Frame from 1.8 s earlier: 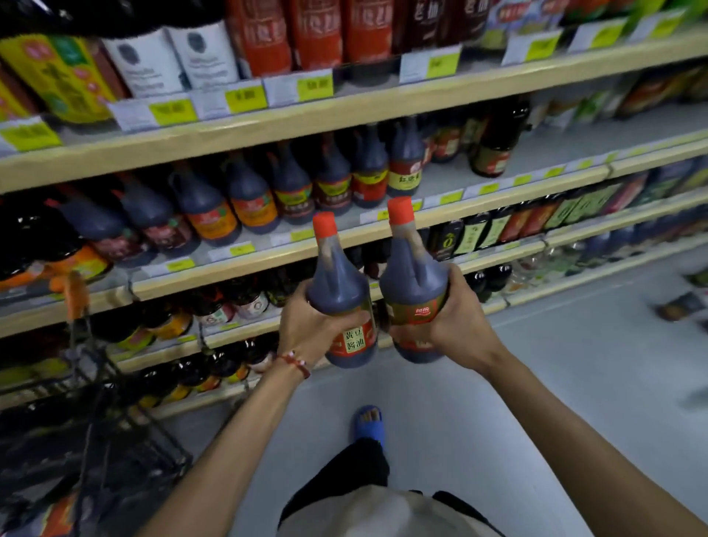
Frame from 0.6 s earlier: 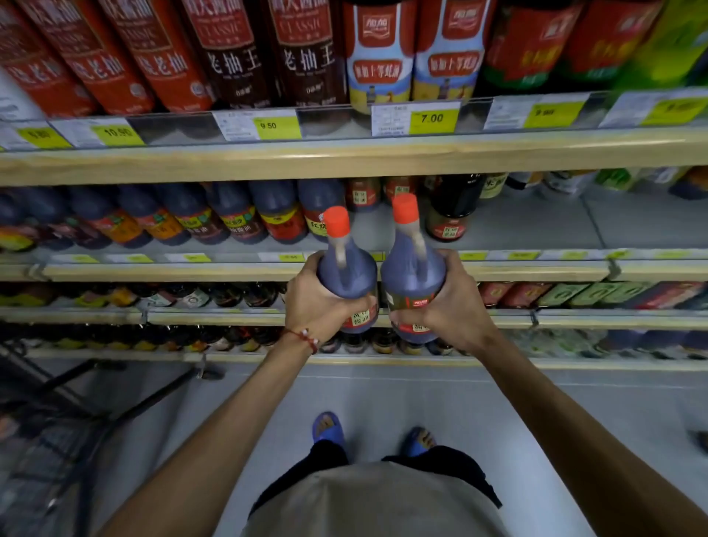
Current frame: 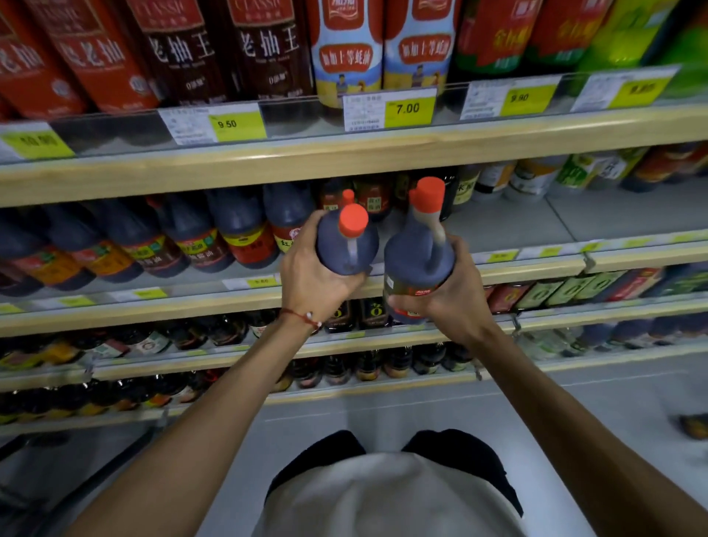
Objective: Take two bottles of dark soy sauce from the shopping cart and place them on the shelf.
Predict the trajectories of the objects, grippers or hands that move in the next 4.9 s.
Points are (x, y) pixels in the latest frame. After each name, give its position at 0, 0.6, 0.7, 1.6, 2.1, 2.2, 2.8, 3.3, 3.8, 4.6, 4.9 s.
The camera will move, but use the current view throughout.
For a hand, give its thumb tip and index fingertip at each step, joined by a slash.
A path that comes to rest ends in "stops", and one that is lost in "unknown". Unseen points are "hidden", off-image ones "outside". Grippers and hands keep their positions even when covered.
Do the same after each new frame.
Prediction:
dark soy sauce bottle with red cap: (346, 244) (343, 222) (344, 218) (358, 213) (358, 213) (358, 213) (358, 213) (358, 213) (358, 213) (341, 218) (334, 217)
dark soy sauce bottle with red cap: (418, 260) (411, 261) (410, 260) (421, 262) (410, 249) (406, 241) (392, 226) (395, 215) (392, 213) stops
left hand: (369, 265)/(335, 217) (369, 238)/(327, 199) (372, 234)/(327, 197) (399, 322)/(398, 258) (421, 288)/(382, 237) (411, 271)/(376, 227) (388, 251)/(362, 216) (392, 245)/(360, 216) (388, 239)/(368, 225) (344, 249)/(322, 222) (338, 263)/(320, 223)
right hand: (392, 297)/(429, 242) (385, 293)/(424, 242) (383, 295)/(424, 241) (395, 291)/(424, 253) (417, 287)/(420, 229) (413, 273)/(421, 214) (397, 254)/(409, 210) (394, 241)/(410, 209) (395, 234)/(411, 208) (364, 260)/(370, 232) (354, 263)/(360, 229)

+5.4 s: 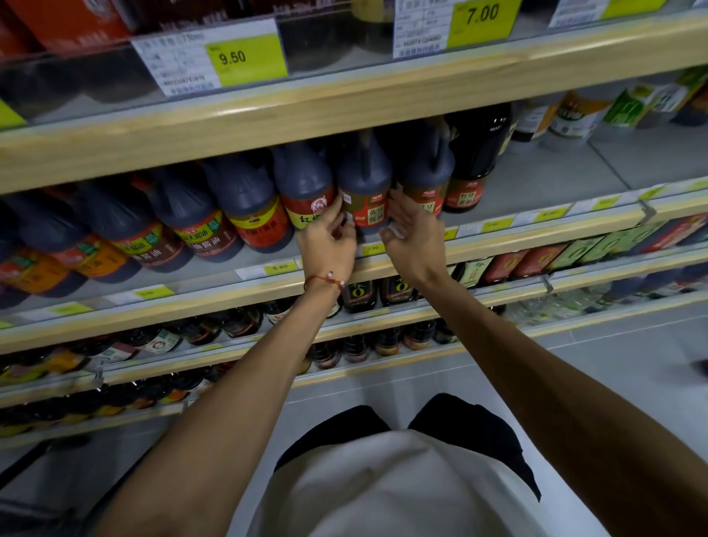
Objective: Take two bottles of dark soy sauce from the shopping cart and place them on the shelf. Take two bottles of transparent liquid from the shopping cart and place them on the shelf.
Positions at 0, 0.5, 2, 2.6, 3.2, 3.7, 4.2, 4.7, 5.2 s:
left hand: (349, 225)/(338, 195) (362, 215)/(342, 198) (419, 203)/(399, 193) (414, 195)/(395, 188) (415, 220)/(396, 198) (388, 316)/(355, 287) outside/(148, 520) outside outside
right hand: (384, 232)/(385, 195) (375, 211)/(383, 202) (431, 206)/(439, 177) (427, 197)/(436, 181) (449, 228)/(452, 211) (418, 305)/(410, 264) outside/(211, 466) outside outside

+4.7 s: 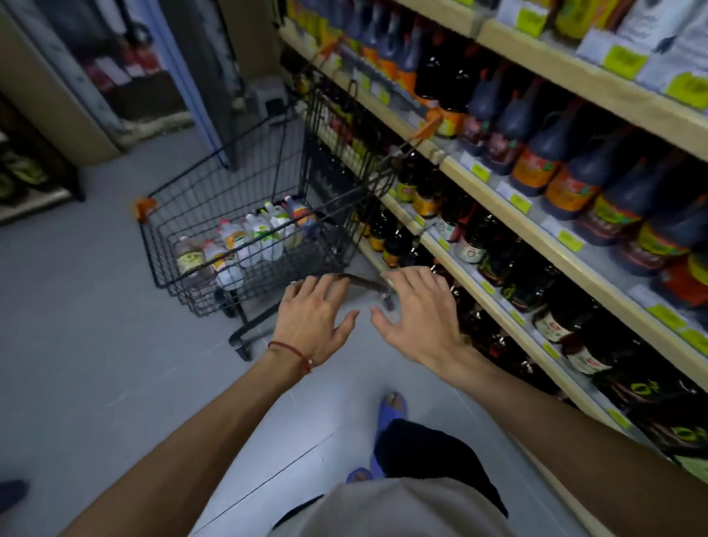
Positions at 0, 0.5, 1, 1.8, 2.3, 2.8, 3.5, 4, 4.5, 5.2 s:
rice vinegar bottle with pale yellow label: (190, 260) (190, 260) (190, 260) (190, 260) (190, 260) (190, 260) (193, 254) (201, 264) (205, 253) (197, 189)
clear vinegar bottle with orange label: (223, 266) (223, 266) (223, 266) (223, 266) (225, 267) (226, 266) (245, 238) (252, 233) (245, 235) (259, 197)
left hand: (354, 310)/(341, 282) (269, 225)/(254, 214) (224, 211)/(213, 209) (200, 252)/(195, 255) (202, 265)/(191, 262) (202, 267)/(192, 263) (206, 264)/(178, 256) (217, 260)/(189, 272) (213, 256)/(199, 263) (205, 189)/(191, 187)
right hand: (375, 307)/(388, 280) (292, 218)/(301, 205) (246, 191)/(254, 184) (214, 230)/(224, 228) (206, 264)/(227, 270) (211, 268)/(221, 265) (236, 244)/(254, 235) (229, 236)/(249, 231) (223, 238)/(245, 229) (224, 201)/(258, 184)

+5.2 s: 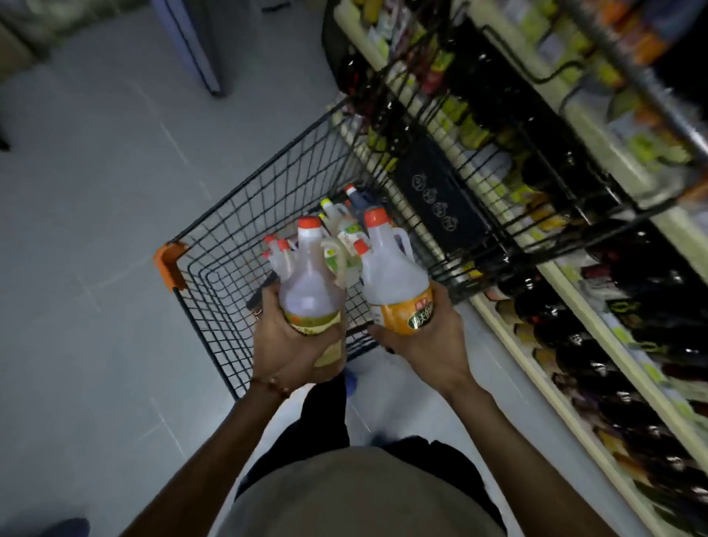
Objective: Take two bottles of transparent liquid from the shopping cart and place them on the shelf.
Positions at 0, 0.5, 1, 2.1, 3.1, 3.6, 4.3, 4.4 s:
rice vinegar bottle with pale yellow label: (313, 301) (554, 473) outside outside outside outside outside outside
clear vinegar bottle with orange label: (395, 286) (667, 533) outside outside outside outside outside outside
left hand: (344, 324)/(298, 293) (598, 531)/(533, 419) outside outside outside outside outside outside
right hand: (370, 331)/(411, 282) outside/(671, 516) outside outside outside outside outside outside

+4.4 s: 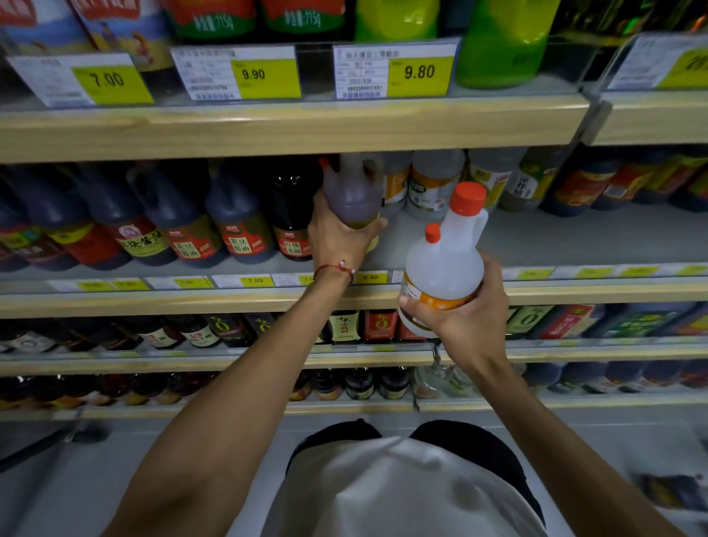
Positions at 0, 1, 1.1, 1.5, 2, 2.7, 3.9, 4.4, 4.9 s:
rice vinegar bottle with pale yellow label: (353, 198) (347, 214) stops
clear vinegar bottle with orange label: (442, 269) (444, 260) (445, 253) (441, 222) (416, 208) (411, 212) (411, 212) (410, 211) (402, 211)
left hand: (386, 217)/(329, 189) (456, 315)/(427, 265) (456, 312)/(428, 262) (434, 251)/(411, 206) (416, 243)/(394, 205) (367, 246)/(363, 231) (371, 247)/(364, 232) (412, 232)/(389, 209) (402, 240)/(384, 222)
right hand: (402, 299)/(459, 250) (469, 298)/(462, 247) (465, 299)/(463, 244) (450, 252)/(467, 202) (422, 236)/(441, 192) (424, 242)/(426, 218) (413, 261)/(411, 249) (425, 246)/(431, 212) (413, 258)/(423, 214)

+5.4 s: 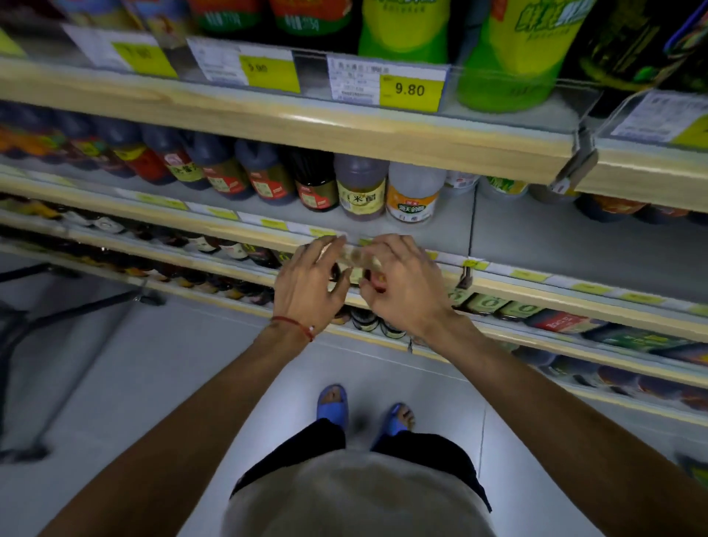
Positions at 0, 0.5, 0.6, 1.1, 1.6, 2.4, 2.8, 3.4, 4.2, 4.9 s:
left hand: (344, 270)/(339, 239) (187, 353)/(159, 324) (130, 374)/(93, 344) outside outside outside outside outside outside outside
right hand: (365, 282)/(368, 254) (200, 355)/(209, 325) (148, 369)/(156, 339) outside outside outside outside outside outside outside

